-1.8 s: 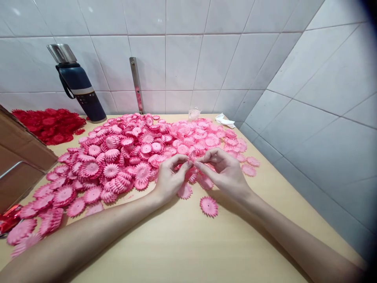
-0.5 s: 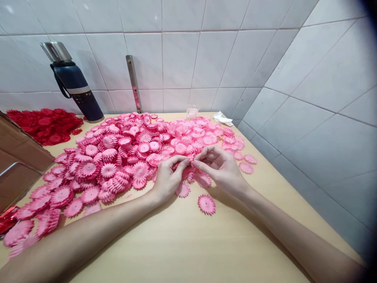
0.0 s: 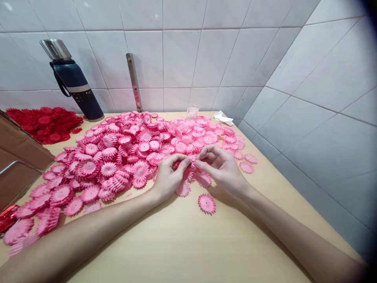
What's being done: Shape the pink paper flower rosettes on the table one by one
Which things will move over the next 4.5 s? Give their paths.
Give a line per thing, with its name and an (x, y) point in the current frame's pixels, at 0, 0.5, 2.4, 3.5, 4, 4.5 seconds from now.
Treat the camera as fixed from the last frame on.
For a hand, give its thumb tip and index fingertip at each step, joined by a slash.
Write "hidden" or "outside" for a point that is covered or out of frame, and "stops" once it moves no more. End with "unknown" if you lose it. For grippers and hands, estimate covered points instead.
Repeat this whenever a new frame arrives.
left hand: (191, 160)/(194, 163) (189, 158)/(190, 164) (194, 162)/(193, 166) (196, 162)/(189, 170) (193, 160)/(184, 171) (195, 160)/(194, 164)

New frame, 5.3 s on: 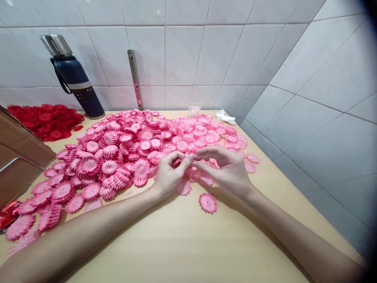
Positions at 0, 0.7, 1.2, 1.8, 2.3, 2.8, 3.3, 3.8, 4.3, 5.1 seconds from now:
pink paper rosette stack: (193, 160) (198, 154) hidden hidden hidden hidden hidden hidden hidden hidden
pink paper rosette stack with dark edge: (208, 203) (208, 203) (208, 203) (196, 161) (198, 162) (193, 162) (193, 162) (194, 161) (194, 161) (190, 156)
left hand: (194, 158)/(192, 166) (196, 158)/(189, 171) (188, 158)/(183, 143) (197, 163)/(197, 162) (198, 163)/(198, 163) (193, 159)/(193, 161) (194, 160)/(192, 166) (195, 161)/(194, 165) (195, 159)/(194, 167) (188, 156)/(190, 162)
right hand: (196, 165)/(197, 155) (201, 153)/(216, 151) (206, 186)/(208, 181) (202, 160)/(204, 156) (200, 160)/(203, 155) (196, 163)/(196, 159) (198, 164)/(201, 156) (199, 161)/(199, 151) (199, 163)/(202, 150) (207, 153)/(202, 154)

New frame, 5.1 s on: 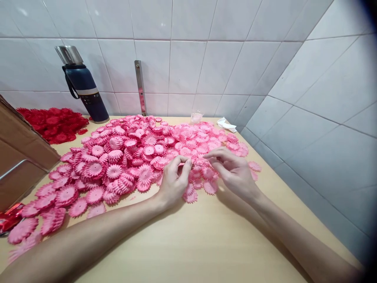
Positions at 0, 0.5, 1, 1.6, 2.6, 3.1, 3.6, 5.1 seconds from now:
pink paper rosette stack with dark edge: (194, 162) (199, 164) (187, 166) (194, 163) (193, 166) (199, 163) (186, 164) (194, 164)
left hand: (192, 162)/(193, 168) (201, 167)/(199, 172) (193, 164)/(188, 178) (196, 164)/(195, 161) (198, 163)/(191, 175) (201, 165)/(195, 172) (190, 160)/(189, 172) (196, 162)/(193, 172)
right hand: (210, 160)/(206, 161) (203, 165)/(205, 159) (227, 143)/(231, 143) (204, 163)/(199, 164) (197, 173)/(194, 167) (205, 158)/(205, 161) unknown

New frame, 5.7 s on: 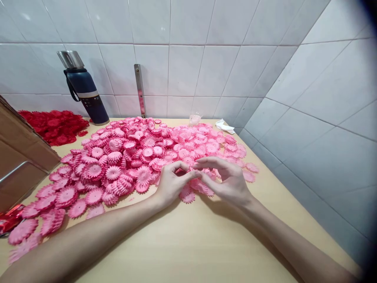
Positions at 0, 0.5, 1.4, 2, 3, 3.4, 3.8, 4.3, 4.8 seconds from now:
left hand: (202, 173)/(194, 176) (202, 173)/(195, 175) (202, 171)/(192, 177) (194, 164)/(193, 169) (194, 164)/(191, 172) (195, 165)/(190, 177) (197, 165)/(193, 176) (201, 170)/(196, 175) (202, 173)/(195, 178)
right hand: (199, 175)/(198, 163) (199, 171)/(198, 167) (201, 163)/(215, 167) (204, 163)/(196, 163) (209, 156)/(211, 158) (193, 174)/(193, 170) (195, 171)/(192, 170) (198, 167)/(195, 170) (201, 165)/(200, 172)

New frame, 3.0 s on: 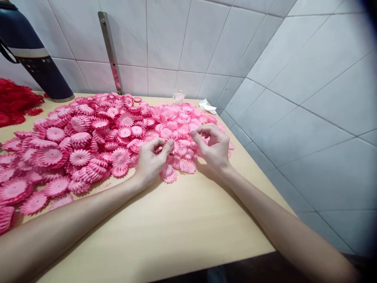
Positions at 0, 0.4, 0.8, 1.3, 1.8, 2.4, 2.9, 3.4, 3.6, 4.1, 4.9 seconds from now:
pink paper rosette stack with dark edge: (171, 146) (173, 147) (174, 148) (178, 149) (180, 151) (180, 152) (173, 148) (170, 144) (172, 145) (172, 150) (171, 146)
left hand: (176, 143)/(173, 152) (176, 144)/(171, 157) (178, 144)/(174, 156) (182, 149)/(177, 155) (184, 152)/(176, 158) (183, 154)/(174, 160) (180, 145)/(171, 156) (175, 141)/(169, 151) (176, 145)/(175, 151) (177, 148)/(177, 154) (175, 146)/(175, 149)
right hand: (191, 135)/(193, 136) (174, 154)/(174, 149) (176, 151)/(173, 150) (180, 146)/(176, 150) (183, 145)/(181, 152) (184, 143)/(185, 149) (188, 132)/(189, 138) (186, 135)/(185, 140) (182, 141)/(182, 144) (184, 135)/(190, 130) (186, 139)/(191, 130)

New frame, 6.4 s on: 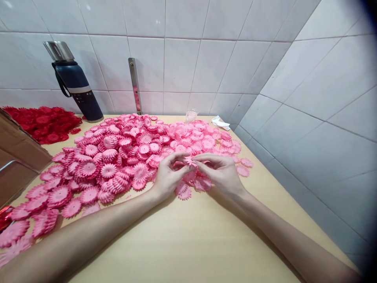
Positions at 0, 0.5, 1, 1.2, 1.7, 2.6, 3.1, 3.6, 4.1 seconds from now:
left hand: (198, 167)/(191, 158) (198, 170)/(190, 160) (193, 163)/(191, 166) (192, 162)/(191, 166) (193, 164)/(186, 157) (188, 158)/(189, 160) (191, 162)/(185, 155) (194, 164)/(189, 162) (191, 163)/(187, 163)

